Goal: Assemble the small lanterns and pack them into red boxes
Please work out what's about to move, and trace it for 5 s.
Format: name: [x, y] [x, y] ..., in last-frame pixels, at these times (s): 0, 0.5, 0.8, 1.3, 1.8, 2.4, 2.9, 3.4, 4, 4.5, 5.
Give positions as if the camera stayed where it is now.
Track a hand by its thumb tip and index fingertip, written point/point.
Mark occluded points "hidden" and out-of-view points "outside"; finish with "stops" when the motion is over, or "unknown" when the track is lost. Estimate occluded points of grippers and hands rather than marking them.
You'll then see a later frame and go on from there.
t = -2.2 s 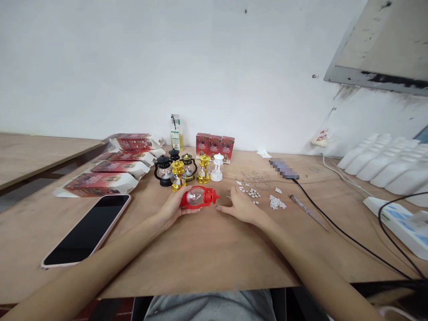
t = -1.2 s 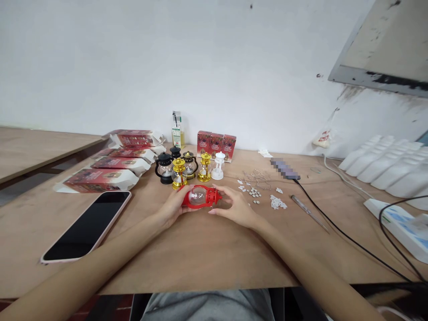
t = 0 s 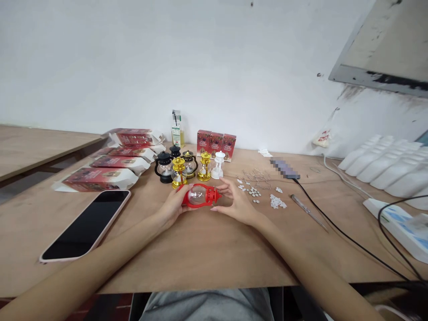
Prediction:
red lantern: [201, 195] [203, 193] [204, 191] [213, 192] [233, 196] [236, 192] [234, 192] [229, 190] [233, 185] stops
red cardboard box: [97, 179] [97, 179] [97, 179] [97, 179] [97, 179] [97, 179] [97, 179] [103, 177] [97, 170] [177, 189] [193, 208]
thin wire handle: [220, 193] [223, 194] [228, 191] [237, 179] [245, 172] hidden hidden hidden hidden hidden hidden
left hand: [194, 184]/[197, 186] [196, 183]/[198, 184] [197, 182]/[198, 183] [215, 203]/[208, 193] [218, 215]/[214, 201] [213, 218]/[215, 208] [212, 219]/[214, 211] [119, 177]/[120, 157] [107, 172]/[99, 159] [195, 203]/[200, 193] [198, 225]/[215, 182]
right hand: [212, 211]/[217, 177] [214, 209]/[214, 193] [217, 206]/[219, 185] [246, 173]/[242, 165] [250, 168]/[246, 166] [244, 174]/[235, 174] [225, 197]/[226, 173] [221, 193]/[224, 171] [219, 210]/[211, 203] [217, 201]/[212, 201] [224, 206]/[214, 211]

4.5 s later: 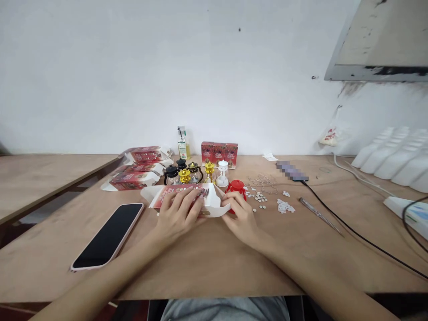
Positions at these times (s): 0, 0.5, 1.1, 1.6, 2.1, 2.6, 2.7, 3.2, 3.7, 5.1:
red cardboard box: [184, 199] [199, 216] [198, 207] [199, 206] [199, 212] [198, 214] [197, 215] [198, 218] [199, 219] [201, 204]
left hand: [202, 211]/[205, 202] [205, 232]/[219, 190] [201, 210]/[215, 200] [209, 217]/[209, 196] [211, 221]/[212, 188] [209, 221]/[211, 204] [210, 222]/[212, 204] [215, 233]/[219, 214] [215, 233]/[217, 214] unknown
right hand: [223, 209]/[217, 208] [230, 214]/[220, 219] [225, 214]/[222, 218] [221, 219]/[221, 220] [234, 220]/[233, 219] [226, 216]/[216, 206] [225, 214]/[217, 205] [221, 225]/[226, 216] [219, 225]/[226, 214] [218, 233]/[215, 208]

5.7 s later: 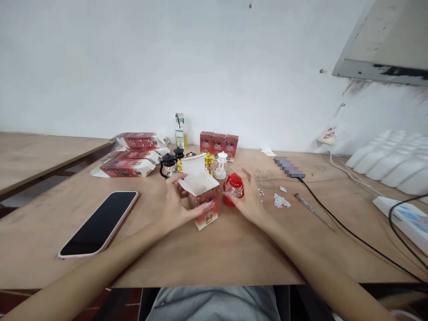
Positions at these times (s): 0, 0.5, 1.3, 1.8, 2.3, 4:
red lantern: [233, 190] [246, 194] [215, 180] [214, 183] [222, 196] hidden
red cardboard box: [203, 200] [212, 199] [212, 202] [217, 202] [220, 207] [236, 193]
left hand: [208, 203]/[188, 179] [213, 213]/[199, 181] [214, 213]/[199, 179] [216, 214]/[197, 174] [218, 220]/[216, 187] unknown
right hand: [227, 192]/[231, 171] [256, 178]/[254, 142] [208, 191]/[207, 171] [215, 191]/[209, 181] [227, 184]/[221, 186] [239, 197]/[237, 160]

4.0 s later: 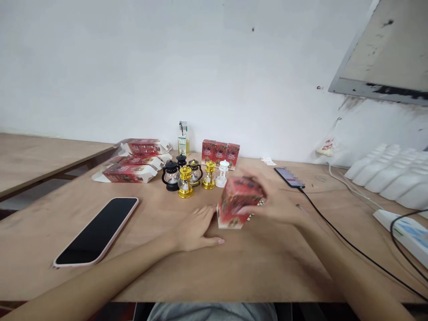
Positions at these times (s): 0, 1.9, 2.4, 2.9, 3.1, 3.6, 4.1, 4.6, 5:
red cardboard box: [238, 202] [243, 156] stops
white lantern: [223, 174] [214, 195] [201, 198] [213, 211] [218, 220] [213, 217] stops
right hand: [241, 205]/[239, 169] [218, 211]/[215, 197] [244, 203]/[244, 203] [244, 203]/[241, 205] [246, 204]/[239, 206] [247, 205]/[238, 205] [246, 207]/[239, 204] [241, 209]/[240, 206] [241, 204]/[239, 207]

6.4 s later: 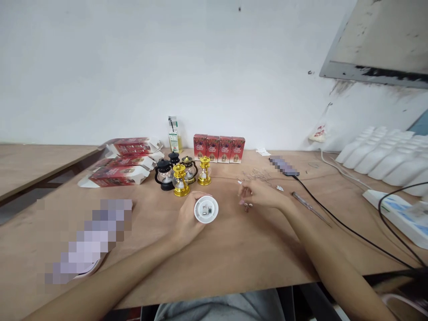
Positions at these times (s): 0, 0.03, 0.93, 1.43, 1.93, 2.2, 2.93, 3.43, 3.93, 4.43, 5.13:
white lantern: [206, 210] [206, 210] [209, 214] [209, 213] [208, 212] [209, 211] [209, 212] [210, 212] [209, 212] [210, 213] [213, 226]
left hand: [211, 210]/[208, 200] [210, 210]/[208, 200] [211, 214]/[212, 205] [212, 213]/[211, 204] [211, 211]/[210, 203] [209, 213]/[210, 203] [209, 212]/[211, 204] [210, 214]/[211, 204] [215, 213]/[212, 205] [215, 214]/[213, 206] [218, 221]/[219, 217]
right hand: [241, 201]/[240, 197] [244, 205]/[243, 200] [247, 210]/[244, 210] [220, 203]/[226, 199] [223, 203]/[217, 198] [245, 209]/[238, 207] [239, 215]/[241, 216] [227, 201]/[232, 202] [215, 214]/[215, 217] [212, 212]/[216, 212] [210, 231]/[216, 211]

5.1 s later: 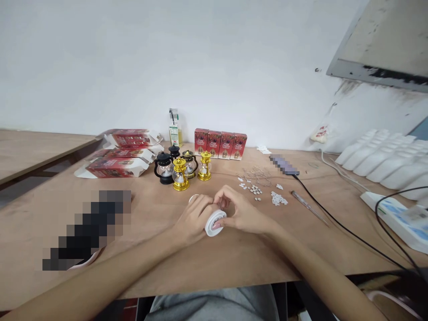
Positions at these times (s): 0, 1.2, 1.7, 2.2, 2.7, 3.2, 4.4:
white lantern: [213, 221] [200, 200] [202, 203] [208, 203] [208, 205] [210, 206] [211, 208]
small white battery cover: hidden [275, 198] [268, 194] [227, 194] [213, 205] [222, 201] [215, 206]
left hand: [217, 217]/[219, 213] [211, 209]/[199, 201] [214, 211]/[204, 199] [210, 207]/[210, 189] [214, 208]/[214, 196] stops
right hand: [210, 227]/[216, 207] [277, 207]/[272, 197] [265, 199]/[266, 196] [227, 192]/[224, 187] [216, 206]/[210, 204] [222, 204]/[214, 197] [212, 205]/[214, 207]

